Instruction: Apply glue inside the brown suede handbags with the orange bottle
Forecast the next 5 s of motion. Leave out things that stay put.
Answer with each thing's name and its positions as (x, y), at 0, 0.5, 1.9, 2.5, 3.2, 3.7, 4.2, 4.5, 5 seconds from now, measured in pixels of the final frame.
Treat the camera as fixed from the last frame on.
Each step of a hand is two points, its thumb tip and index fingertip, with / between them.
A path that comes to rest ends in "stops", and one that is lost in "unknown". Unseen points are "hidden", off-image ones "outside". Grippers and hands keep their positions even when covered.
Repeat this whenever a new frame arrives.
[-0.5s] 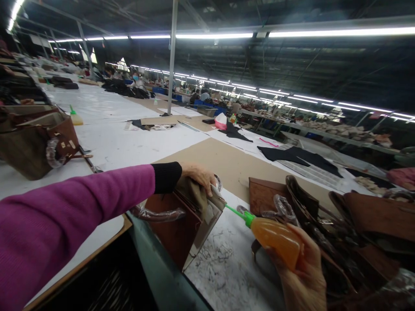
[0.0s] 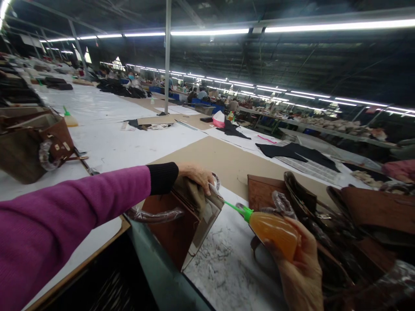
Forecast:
orange glue bottle with green nozzle: (273, 232) (275, 233) (264, 241) (253, 253) (239, 266) (236, 273) (236, 252) (232, 243) (228, 235)
brown suede handbag: (184, 219) (184, 221) (184, 221) (184, 221) (182, 221) (174, 233) (164, 226) (159, 241) (157, 241)
left hand: (207, 196)/(207, 196) (207, 196)/(207, 196) (206, 197)/(208, 197) (206, 198)/(207, 198) (203, 201)/(204, 202) (196, 213)/(199, 210) (183, 202)/(186, 197) (178, 216)/(183, 209) (177, 215)/(181, 210)
right hand: (268, 238)/(288, 220) (268, 238)/(288, 222) (260, 245)/(277, 228) (250, 260)/(265, 239) (235, 273)/(248, 252) (232, 279)/(245, 257) (237, 252)/(247, 241) (230, 244)/(241, 234) (225, 235)/(235, 225)

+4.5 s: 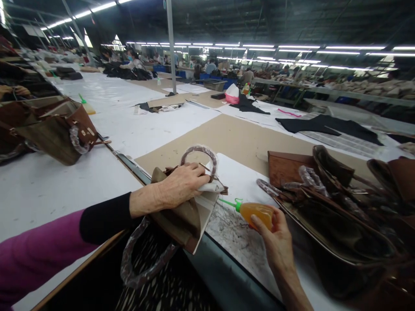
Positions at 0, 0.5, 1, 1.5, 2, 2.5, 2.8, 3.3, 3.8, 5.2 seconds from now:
orange glue bottle with green nozzle: (256, 214) (251, 207) (250, 214) (248, 222) (248, 227) (244, 239) (242, 248) (243, 258) (246, 260) (244, 234)
right hand: (255, 215)/(266, 207) (249, 208)/(258, 199) (249, 214)/(257, 204) (248, 220)/(254, 211) (248, 224)/(253, 215) (245, 237)/(248, 224) (243, 247)/(246, 231) (245, 255)/(247, 241) (248, 253)/(248, 244) (238, 238)/(252, 223)

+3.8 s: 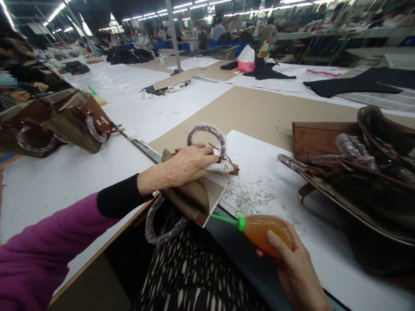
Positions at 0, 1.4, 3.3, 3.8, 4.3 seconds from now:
orange glue bottle with green nozzle: (267, 233) (264, 210) outside outside outside
brown suede handbag: (193, 188) (194, 183) (230, 170) (231, 169) (255, 164)
left hand: (213, 168)/(215, 165) (212, 161)/(214, 162) (248, 205)/(242, 209) (263, 168)/(255, 158) (226, 163)/(234, 170)
right hand: (269, 228)/(269, 219) (257, 213)/(273, 199) outside/(401, 210) outside/(395, 190) unknown

